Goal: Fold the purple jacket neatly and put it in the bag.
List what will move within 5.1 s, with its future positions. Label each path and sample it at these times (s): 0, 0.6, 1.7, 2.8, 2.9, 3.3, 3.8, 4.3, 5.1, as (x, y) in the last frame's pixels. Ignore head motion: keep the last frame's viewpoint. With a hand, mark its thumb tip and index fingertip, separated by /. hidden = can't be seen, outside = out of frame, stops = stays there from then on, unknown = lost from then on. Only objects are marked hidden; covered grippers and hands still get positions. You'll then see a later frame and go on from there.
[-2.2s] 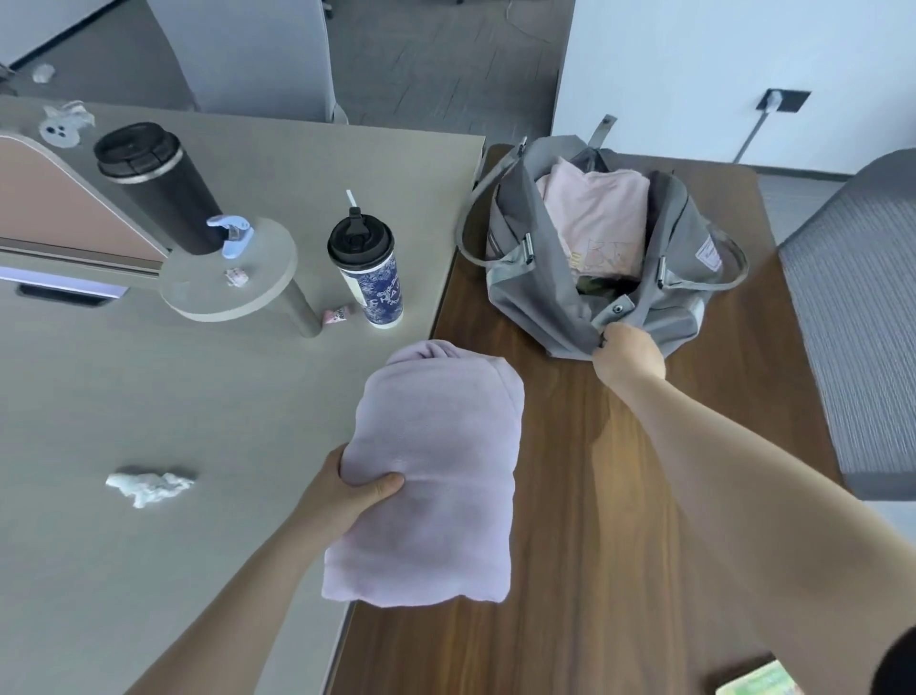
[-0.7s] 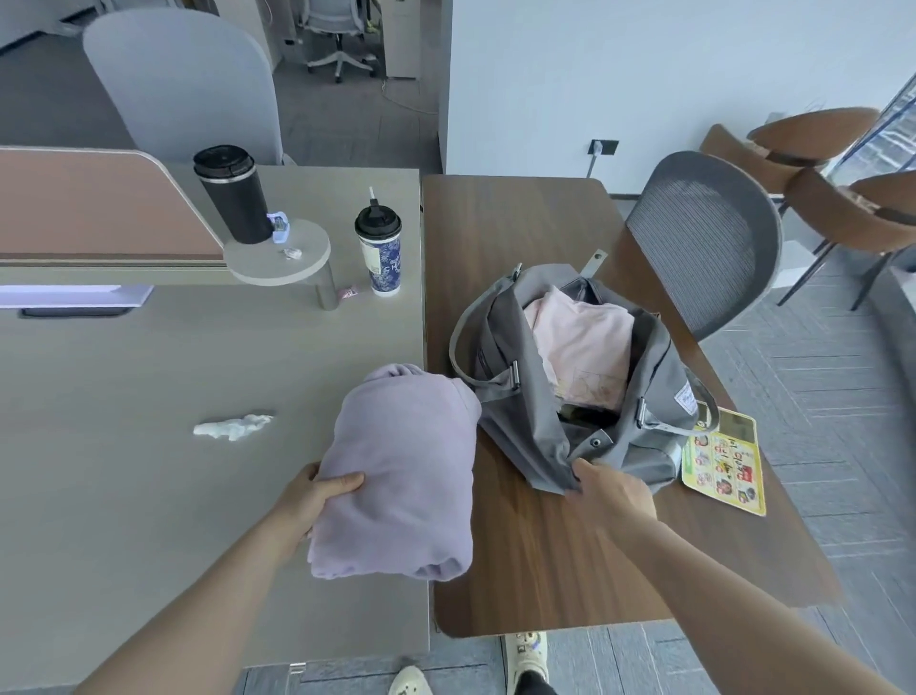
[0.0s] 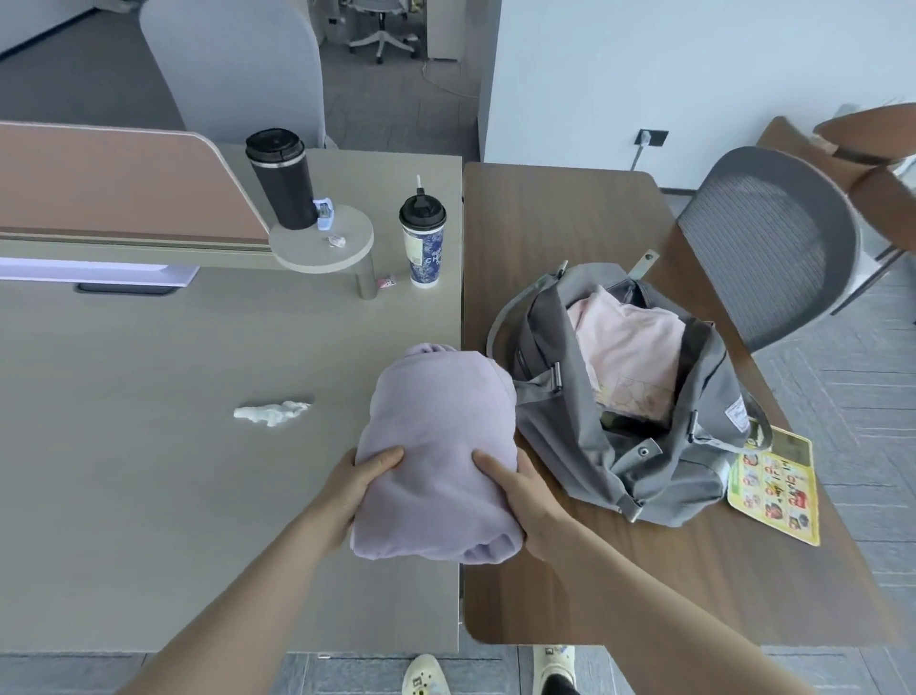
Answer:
folded purple jacket: (438, 456) (670, 290) (674, 325) (671, 330) (671, 330) (671, 330) (675, 330) (658, 340) (652, 344)
gray duffel bag: (630, 401) (630, 401) (630, 401) (658, 404) (662, 403) (649, 406) (648, 415) (636, 422) (646, 413)
left hand: (407, 450)/(401, 449) (649, 280)/(618, 279) (602, 406)/(598, 413) (635, 437)/(643, 435) (642, 447)/(657, 439) (662, 431)/(663, 429) (642, 370)/(650, 349) (648, 384)/(664, 363) (653, 356)/(659, 319)
right hand: (474, 450)/(485, 447) (706, 305)/(709, 302) (676, 406)/(669, 409) (683, 420)/(670, 413) (682, 415)/(675, 409) (704, 456)/(657, 434) (720, 433)/(724, 428) (722, 376)/(728, 383) (774, 322)/(778, 333)

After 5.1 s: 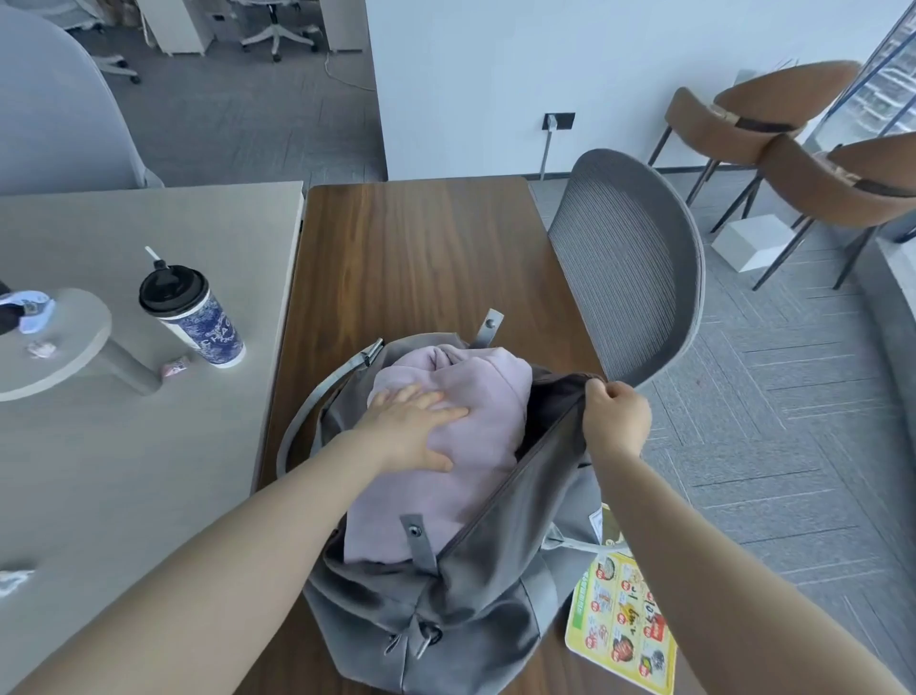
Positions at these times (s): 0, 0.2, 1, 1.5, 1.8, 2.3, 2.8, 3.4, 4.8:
folded purple jacket: (441, 451) (439, 454) (439, 469) (427, 470) (391, 473) (404, 471) (397, 480) (399, 455) (399, 455)
gray duffel bag: (458, 527) (456, 526) (454, 524) (436, 520) (438, 520) (410, 522) (421, 528) (372, 572) (405, 639)
left hand: (453, 460)/(468, 402) (458, 461)/(473, 403) (462, 477)/(474, 422) (392, 407)/(401, 395) (356, 447)/(354, 443) (303, 425)/(305, 430) (341, 508)/(331, 498) (276, 512)/(274, 511) (418, 612)/(360, 611)
right hand: (602, 392)/(603, 411) (569, 417)/(575, 393) (539, 368)/(538, 364) (500, 391)/(502, 362) (399, 480)/(409, 422) (399, 477)/(414, 416) (409, 512)/(405, 432) (364, 505)/(353, 500) (413, 565)/(398, 582)

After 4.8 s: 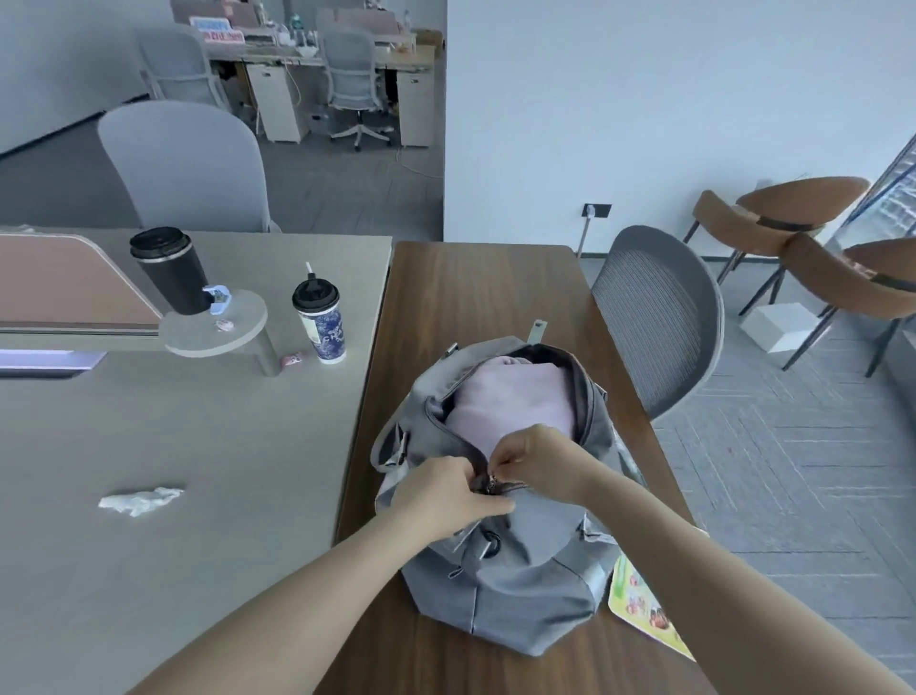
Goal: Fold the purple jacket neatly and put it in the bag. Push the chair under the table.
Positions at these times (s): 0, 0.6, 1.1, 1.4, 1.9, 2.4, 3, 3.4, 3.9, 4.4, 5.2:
gray duffel bag: (508, 499) (519, 496) (510, 486) (498, 472) (496, 485) (503, 487) (360, 563) stops
left hand: (509, 501)/(464, 501) (450, 533)/(423, 523) (493, 443)/(465, 441) (467, 457)/(433, 449) (451, 493)/(424, 484) (449, 484)/(423, 496) outside unknown
right hand: (504, 473)/(495, 481) (519, 413)/(502, 419) (524, 376)/(509, 382) (552, 330)/(539, 334) (563, 322)/(553, 326) (499, 384)/(497, 400) outside unknown

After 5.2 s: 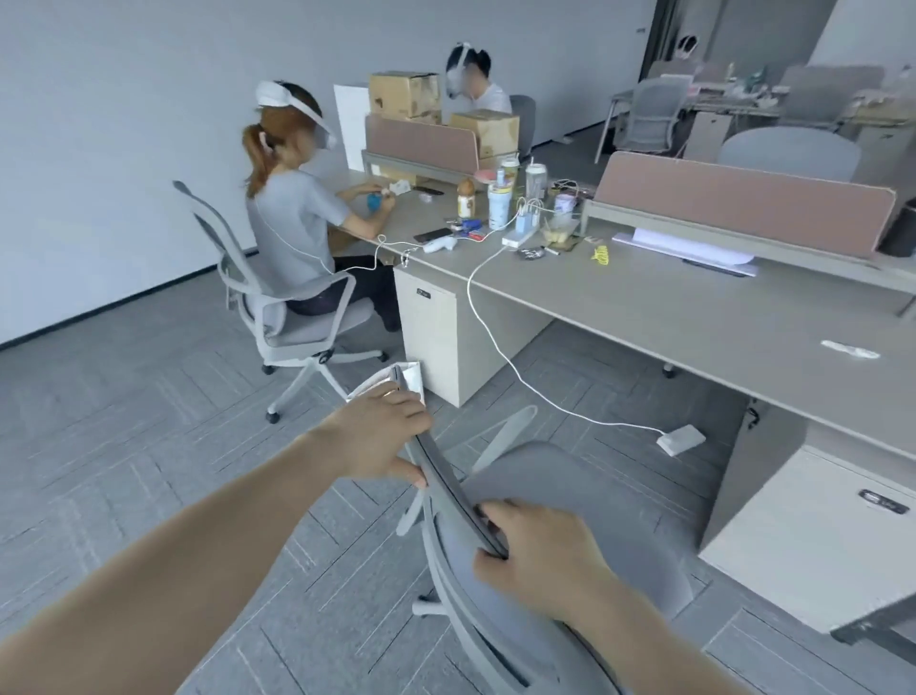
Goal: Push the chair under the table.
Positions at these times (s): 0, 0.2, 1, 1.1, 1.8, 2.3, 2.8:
gray mesh office chair: (515, 552) (508, 546) (520, 541) (524, 532) (543, 442) (565, 390) (587, 368)
left hand: (430, 487)/(431, 423) (431, 475)/(420, 422) (499, 486)/(461, 447) (508, 475)/(470, 441) (534, 359)/(519, 345) (565, 295)/(557, 294) (599, 272)/(568, 274)
right hand: (479, 548)/(494, 535) (477, 539)/(485, 515) (598, 539)/(602, 517) (603, 518)/(611, 500) (611, 390)/(622, 394) (629, 319)/(641, 327) (653, 293)/(657, 300)

